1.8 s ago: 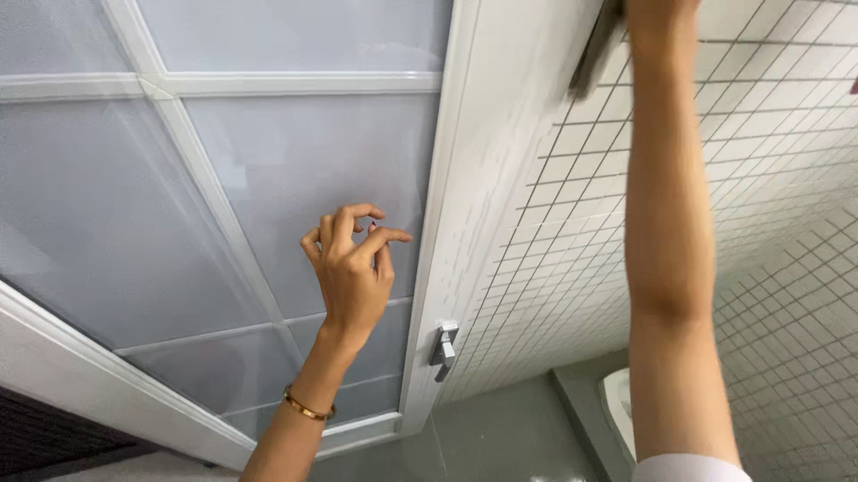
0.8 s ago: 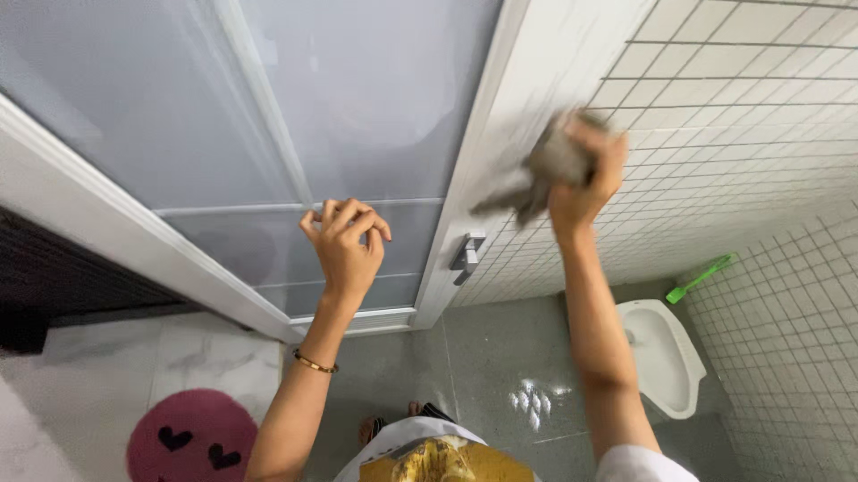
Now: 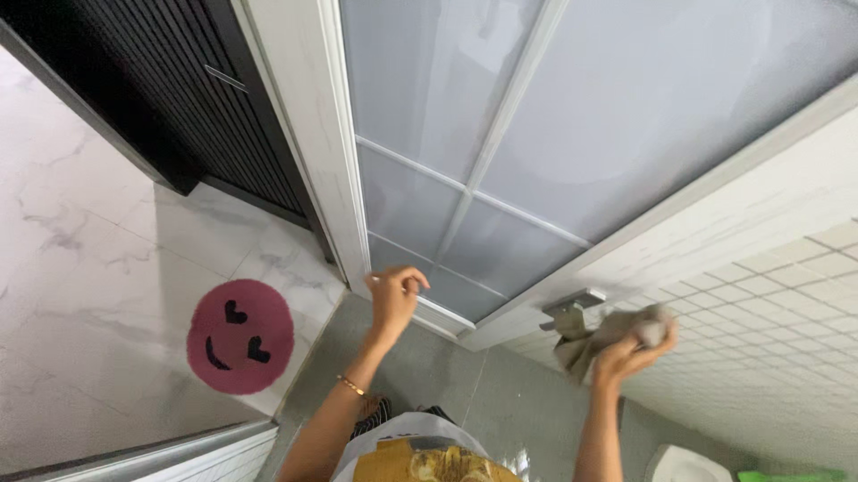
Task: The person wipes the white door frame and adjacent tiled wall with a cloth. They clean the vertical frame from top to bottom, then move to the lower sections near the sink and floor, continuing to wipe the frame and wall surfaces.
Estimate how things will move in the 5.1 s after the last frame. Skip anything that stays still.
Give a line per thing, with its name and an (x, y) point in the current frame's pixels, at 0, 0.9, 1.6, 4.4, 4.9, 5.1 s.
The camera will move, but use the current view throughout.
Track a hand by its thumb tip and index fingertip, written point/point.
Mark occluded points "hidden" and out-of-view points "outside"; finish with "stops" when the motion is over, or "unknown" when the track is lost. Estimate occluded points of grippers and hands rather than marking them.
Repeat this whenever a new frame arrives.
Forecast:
grey-brown cleaning cloth: (606, 337) (578, 325) (539, 332) hidden outside outside
white door with frosted glass panes: (489, 154) (489, 154) (529, 232) (163, 163) (173, 173) (184, 175)
left hand: (415, 280)/(425, 288) (470, 345)/(482, 353) (520, 325)/(513, 317) (299, 336)/(302, 330) (293, 332)/(296, 324) (293, 332)/(295, 323)
right hand: (637, 327)/(657, 313) (624, 296)/(624, 289) (547, 339)/(548, 306) unknown

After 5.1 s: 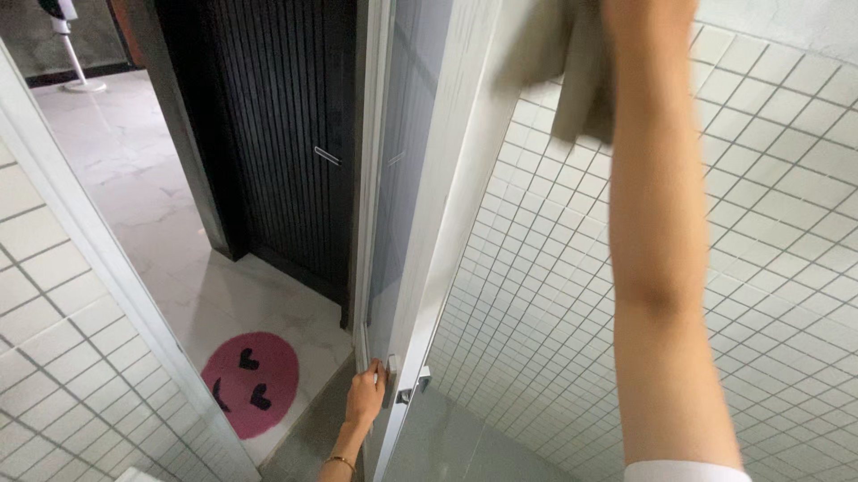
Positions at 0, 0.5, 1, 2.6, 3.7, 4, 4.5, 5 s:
grey-brown cleaning cloth: (510, 140) (490, 191) (472, 230) hidden (432, 161) stops
white door with frosted glass panes: (406, 214) (418, 214) (419, 261) (364, 74) (368, 175) (374, 178) (380, 181) (379, 182)
left hand: (382, 363)/(380, 359) (362, 286)/(353, 268) outside (448, 170)/(394, 54) outside outside outside outside

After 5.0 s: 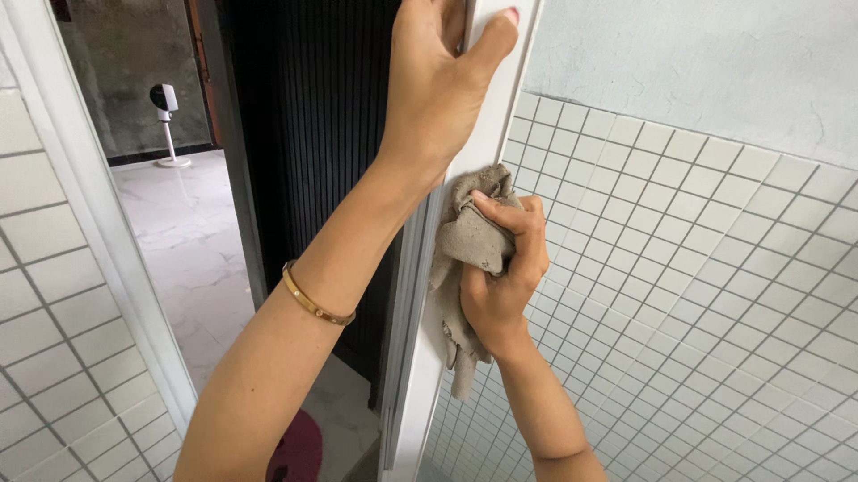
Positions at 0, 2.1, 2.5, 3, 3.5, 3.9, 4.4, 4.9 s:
grey-brown cleaning cloth: (468, 254) (440, 274) (368, 446) (361, 415) (363, 460) (383, 471) outside outside
white door with frosted glass panes: (418, 288) (388, 348) (362, 356) (350, 333) (385, 344) (408, 361) (412, 388) (402, 389)
left hand: (514, 16)/(502, 4) (343, 244)/(329, 206) (353, 320)/(305, 271) (348, 345)/(296, 304) (356, 376)/(315, 337) (384, 378)/(366, 337) (376, 372)/(374, 343) (377, 363)/(377, 358)
right hand: (487, 237)/(481, 203) (447, 252)/(437, 230) (374, 428)/(368, 416) (384, 408)/(374, 387) (379, 431)/(386, 422) (402, 445)/(401, 439) (393, 471)/(387, 464) outside/(389, 475)

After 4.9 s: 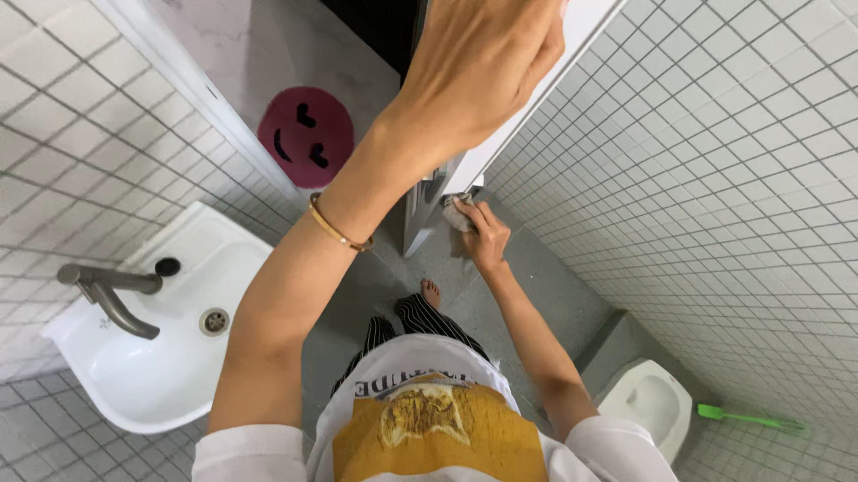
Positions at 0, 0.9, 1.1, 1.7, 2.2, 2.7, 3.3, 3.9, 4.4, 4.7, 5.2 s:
grey-brown cleaning cloth: (459, 221) (438, 322) (410, 281) (236, 74) outside (223, 17) (229, 33) outside outside outside outside
white door with frosted glass panes: (503, 107) (524, 87) (546, 31) (597, 54) stops
left hand: (546, 18)/(553, 4) (607, 97)/outside (515, 131)/(537, 50) (144, 97)/(140, 30) (69, 50)/outside (74, 52)/outside (87, 68)/outside (89, 70)/outside (115, 84)/(135, 10) (131, 45)/outside (151, 28)/outside
right hand: (467, 216)/(461, 200) (433, 263)/(437, 253) (410, 240)/(415, 235) (249, 58)/(230, 17) outside outside outside outside outside outside outside

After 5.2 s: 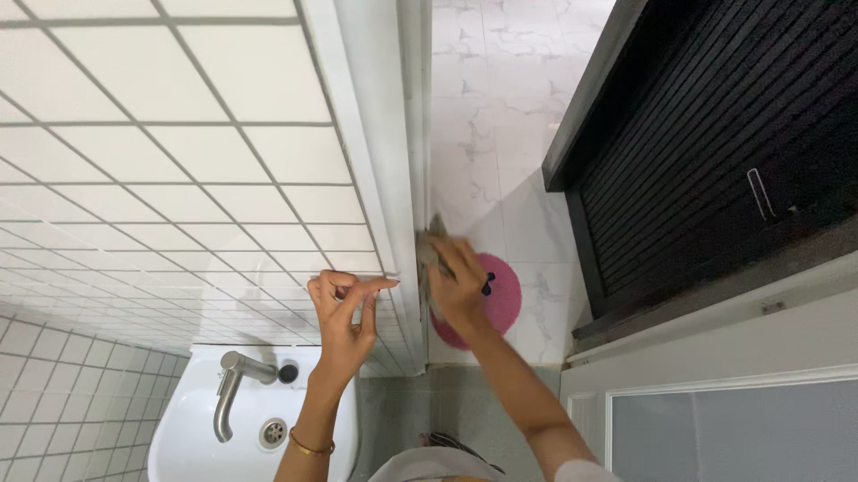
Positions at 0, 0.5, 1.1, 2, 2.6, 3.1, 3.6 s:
grey-brown cleaning cloth: (432, 254) (427, 161) (423, 252) (403, 111) (396, 54) outside outside
left hand: (377, 291)/(391, 283) (374, 283)/(391, 273) (367, 290)/(385, 278) (361, 298)/(380, 286) (371, 297)/(388, 281) (378, 316)/(392, 299) (377, 310)/(389, 292)
right hand: (435, 256)/(431, 234) (430, 178)/(428, 145) (434, 253)/(425, 217) outside outside unknown

